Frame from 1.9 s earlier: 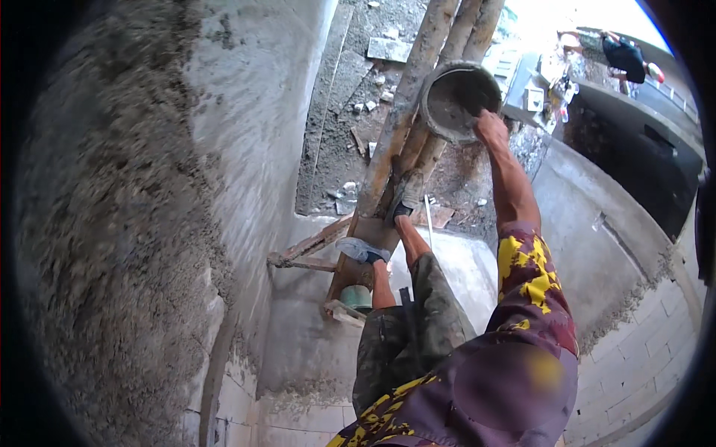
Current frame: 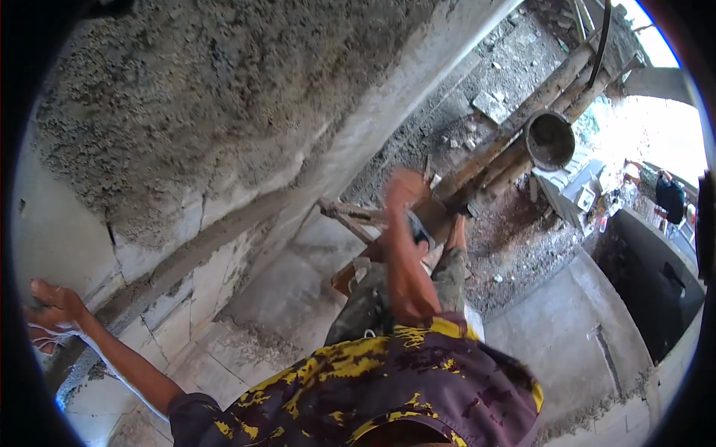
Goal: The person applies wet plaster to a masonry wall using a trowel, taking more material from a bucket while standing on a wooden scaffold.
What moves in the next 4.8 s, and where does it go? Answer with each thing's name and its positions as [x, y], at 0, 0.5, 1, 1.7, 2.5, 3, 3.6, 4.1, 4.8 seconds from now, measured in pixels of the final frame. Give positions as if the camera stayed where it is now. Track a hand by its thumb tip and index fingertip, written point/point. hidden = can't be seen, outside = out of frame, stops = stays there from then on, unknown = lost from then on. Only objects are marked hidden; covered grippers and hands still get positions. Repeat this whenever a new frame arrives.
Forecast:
steel trowel with wooden handle: [425, 179] [476, 166] [535, 132] [513, 144] [565, 173] [400, 91] [575, 178] [540, 169] [534, 153]
gray plaster bucket: [549, 141] [549, 141] [549, 141] [549, 141] [549, 141] [549, 141] [549, 141] [549, 141] [532, 127]
right hand: [395, 189]/[405, 191] [456, 200]/[465, 201] [540, 139]/[543, 141] [509, 151]/[508, 157] [553, 183]/[543, 178] [385, 152]/[393, 153] [548, 206]/[555, 204] [529, 181]/[534, 187] [550, 154]/[552, 160]

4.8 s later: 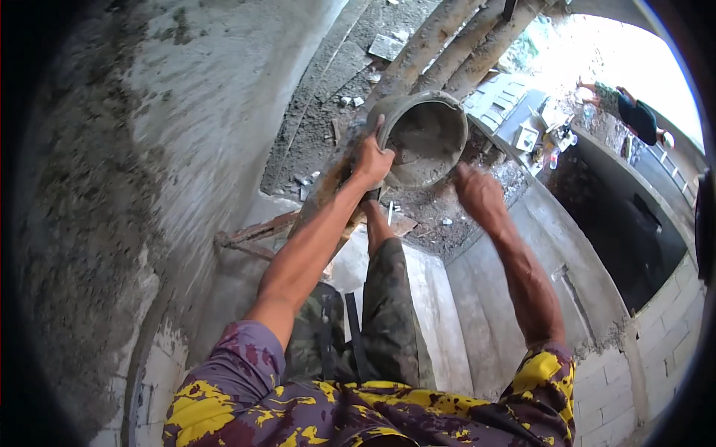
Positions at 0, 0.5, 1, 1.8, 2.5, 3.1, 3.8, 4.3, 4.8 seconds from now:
steel trowel with wooden handle: [434, 171] [328, 290] [293, 370] [202, 394] [219, 434] [194, 398] [208, 386] [228, 420] [243, 431]
gray plaster bucket: [421, 140] [306, 240] [242, 337] [198, 409] [201, 419] [211, 419] outside outside outside
left hand: [389, 146]/[381, 112] [289, 277]/[278, 246] [264, 343]/[262, 330] [221, 392]/[208, 376] [227, 404]/[209, 389] [239, 402]/[223, 386] [254, 426]/[238, 410] [277, 442]/[259, 424] [281, 434]/[265, 420]
right hand: [463, 171]/[467, 177] [341, 293]/[340, 287] [340, 409]/[338, 388] [213, 420]/[205, 398] [207, 437]/outside [178, 406]/[180, 393] [192, 403]/[188, 379] [232, 444]/[222, 428] [231, 443]/[229, 433]

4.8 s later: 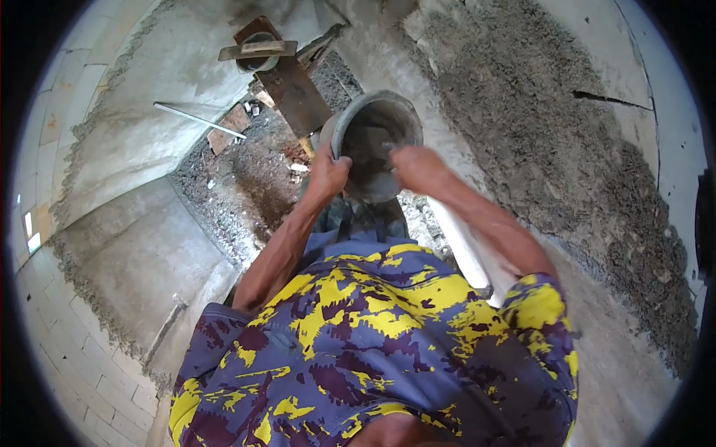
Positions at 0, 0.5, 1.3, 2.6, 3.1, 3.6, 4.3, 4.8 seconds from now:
steel trowel with wooden handle: [380, 150] [353, 187] [372, 165] [367, 143] [336, 131] [470, 98] [359, 139] [350, 114]
gray plaster bucket: [375, 145] [363, 148] [369, 139] [355, 127] [321, 132] [266, 170] [357, 125] [327, 121]
left hand: [345, 157]/[343, 131] [329, 174]/[330, 144] [341, 152]/[338, 131] [325, 148]/[319, 120] [295, 156]/[291, 141] [250, 192]/[242, 181] [332, 146]/[327, 126] [302, 143]/[297, 130]
right hand: [401, 165]/[401, 163] [359, 184]/[360, 193] [399, 170]/[399, 163] [386, 163]/[389, 156] [357, 161]/[366, 154] [469, 101]/[468, 100] [377, 158]/[383, 152] [374, 138]/[379, 132]

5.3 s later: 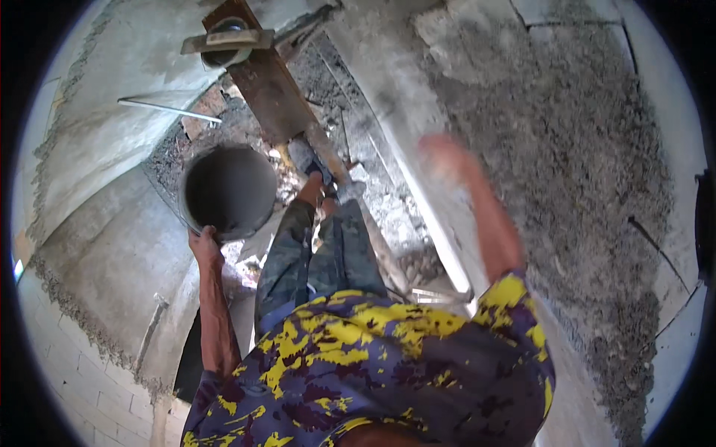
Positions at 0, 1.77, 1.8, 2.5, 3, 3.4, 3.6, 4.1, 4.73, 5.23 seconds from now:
steel trowel with wooden handle: [423, 125] [489, 66] [490, 60] [344, 161] [310, 148] [415, 75] [486, 63] [336, 154] [312, 144] [303, 122]
gray plaster bucket: [228, 192] [244, 184] [238, 190] [344, 144] [300, 136] [249, 157] [250, 165] [332, 131] [315, 130] [287, 125]
left hand: [218, 215]/[210, 200] [224, 211]/[217, 197] [225, 214]/[218, 200] [304, 177]/[300, 151] [266, 176]/[259, 154] [230, 192]/[222, 177] [232, 201]/[224, 186] [300, 168]/[290, 142] [284, 169]/[276, 145] [257, 164]/[250, 145]
right hand: [426, 155]/[422, 155] [479, 105]/[471, 105] [482, 111]/[475, 110] [358, 188]/[363, 182] [346, 185]/[353, 176] [413, 107]/[412, 110] [481, 110]/[482, 116] [359, 166]/[362, 164] [338, 152]/[345, 153] [340, 152]/[346, 146]

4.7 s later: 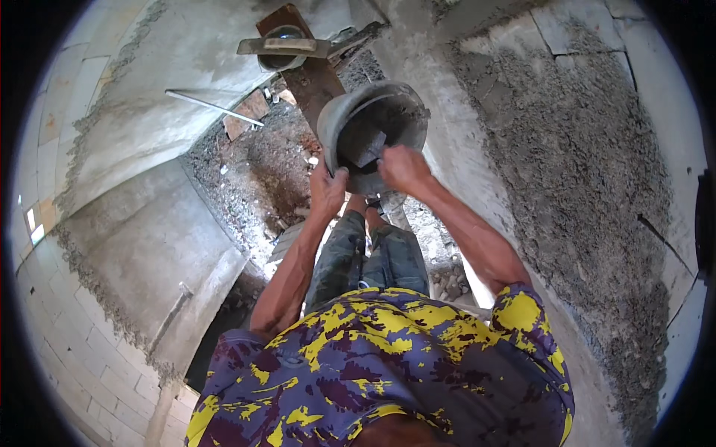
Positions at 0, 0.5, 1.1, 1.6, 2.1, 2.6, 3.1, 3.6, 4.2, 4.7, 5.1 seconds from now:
steel trowel with wooden handle: [368, 148] [361, 128] [489, 67] [408, 131] [399, 175] [404, 164] [405, 153] [425, 133] [415, 188] [445, 198] [470, 181]
gray plaster bucket: [373, 135] [345, 130] [280, 175] [370, 151] [385, 180] [397, 172] [399, 176] [397, 177] [426, 189] [435, 188] [414, 192]
left hand: [344, 166]/[337, 146] [316, 162]/[309, 145] [265, 206]/[255, 191] [337, 180]/[329, 158] [355, 204]/[351, 179] [359, 202]/[355, 173] [359, 197]/[355, 166] [365, 201]/[359, 161] [369, 219]/[367, 185] [390, 211]/[385, 176] [382, 210]/[371, 174]
right hand: [390, 156]/[396, 157] [393, 156]/[397, 151] [488, 94]/[486, 100] [423, 166]/[426, 163] [418, 191]/[420, 187] [418, 186]/[420, 183] [410, 185]/[414, 184] [436, 158]/[442, 155] [437, 201]/[412, 212] [455, 218]/[464, 213] [475, 210]/[478, 202]

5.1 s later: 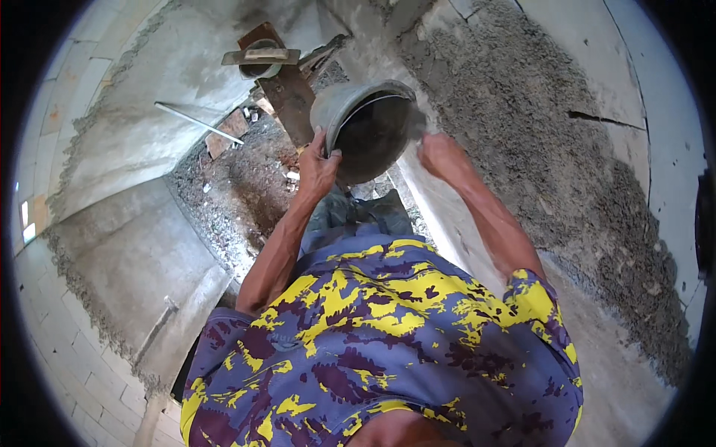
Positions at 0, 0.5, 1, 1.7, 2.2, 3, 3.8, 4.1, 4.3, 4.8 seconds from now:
steel trowel with wooden handle: [415, 126] [396, 162] [377, 150] [262, 184] [524, 167] [390, 58] [407, 70] [420, 89] [429, 106] [454, 143]
gray plaster bucket: [364, 131] [373, 134] [374, 131] [278, 141] [258, 164] [281, 169] [292, 156] [290, 156] [288, 155] [291, 150]
left hand: [338, 146]/[329, 120] [345, 153]/[334, 127] [339, 155]/[334, 130] [264, 173]/[254, 162] [247, 188]/[239, 180] [268, 189]/[258, 180] [274, 178]/[265, 165] [273, 177]/[265, 165] [271, 177]/[263, 165] [271, 174]/[264, 159]
right hand: [422, 149]/[426, 145] [410, 169]/[415, 169] [389, 177]/[391, 182] [318, 200]/[322, 199] [505, 195]/[503, 199] [393, 73]/[398, 73] [412, 88]/[417, 88] [425, 109]/[429, 110] [435, 125]/[440, 125] [459, 166]/[464, 164]

